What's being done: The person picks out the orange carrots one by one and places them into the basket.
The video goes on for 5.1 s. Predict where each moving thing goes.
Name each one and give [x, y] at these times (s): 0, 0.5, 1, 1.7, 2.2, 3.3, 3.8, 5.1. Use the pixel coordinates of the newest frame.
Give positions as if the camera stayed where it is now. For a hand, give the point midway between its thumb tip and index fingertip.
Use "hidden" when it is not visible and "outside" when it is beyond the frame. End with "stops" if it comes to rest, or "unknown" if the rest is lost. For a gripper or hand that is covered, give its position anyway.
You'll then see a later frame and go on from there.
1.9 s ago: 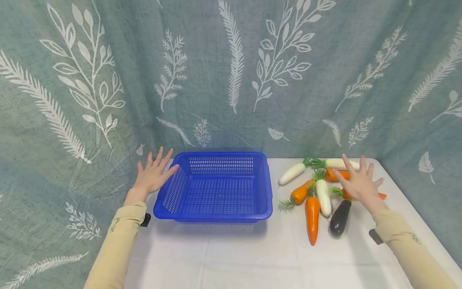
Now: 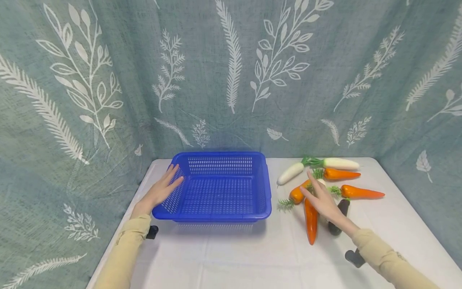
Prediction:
long orange carrot: [311, 218] [311, 218] [308, 217] [304, 216] [303, 216] [303, 215] [303, 215] [306, 207]
right hand: [295, 178] [298, 186] [295, 192] [290, 196] [290, 196] [290, 196] [291, 196] [295, 188]

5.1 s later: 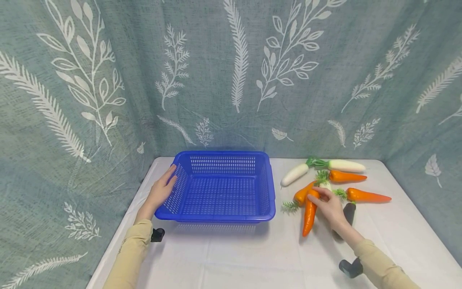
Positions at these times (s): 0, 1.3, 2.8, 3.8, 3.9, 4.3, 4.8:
long orange carrot: [310, 210] [303, 196] [266, 185] [243, 185] [240, 186] [234, 189] [226, 193]
right hand: [300, 190] [296, 176] [263, 167] [241, 168] [239, 169] [232, 171] [224, 175]

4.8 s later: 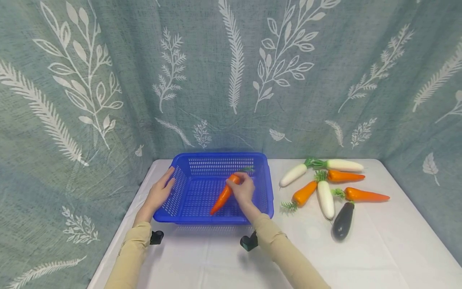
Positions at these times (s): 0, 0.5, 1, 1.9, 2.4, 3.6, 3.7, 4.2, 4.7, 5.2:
long orange carrot: [224, 194] [228, 199] [229, 200] [219, 198] stops
right hand: [222, 177] [223, 183] [224, 186] [218, 190] [210, 192] [213, 188] [213, 187] [215, 184] stops

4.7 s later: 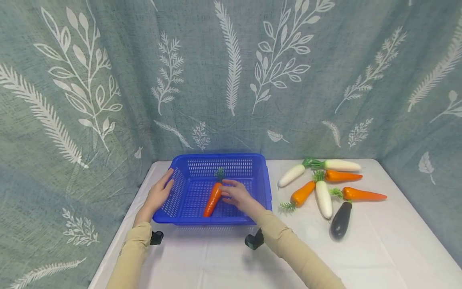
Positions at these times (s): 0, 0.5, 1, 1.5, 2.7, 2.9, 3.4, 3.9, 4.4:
right hand: [212, 184] [215, 182] [222, 183] [231, 180] [258, 175] [264, 174] [278, 171] [293, 175] [295, 181]

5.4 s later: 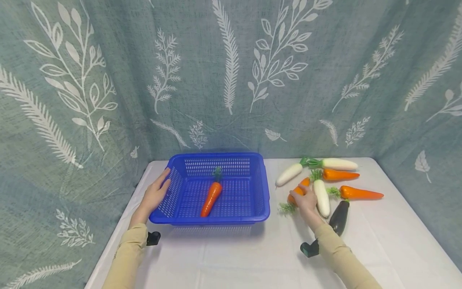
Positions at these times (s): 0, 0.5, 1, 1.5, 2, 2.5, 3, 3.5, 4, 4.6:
short orange carrot: [299, 191] [299, 189] [299, 190] [299, 191] [299, 192] [300, 192] [301, 189] [299, 184] [298, 181] [295, 175]

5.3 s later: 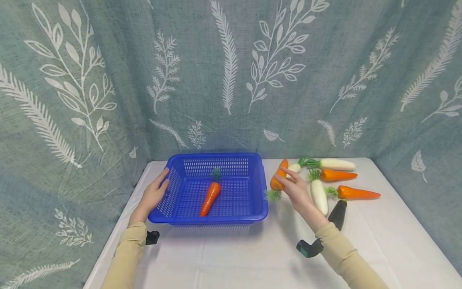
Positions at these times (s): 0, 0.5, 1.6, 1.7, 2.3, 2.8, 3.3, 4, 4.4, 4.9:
short orange carrot: [280, 176] [266, 176] [247, 175] [246, 175] [240, 177] [236, 179] [234, 182] [227, 188] [224, 189] [223, 193]
right hand: [269, 172] [255, 171] [236, 172] [235, 172] [230, 174] [226, 175] [224, 178] [214, 182] [213, 186] [211, 190]

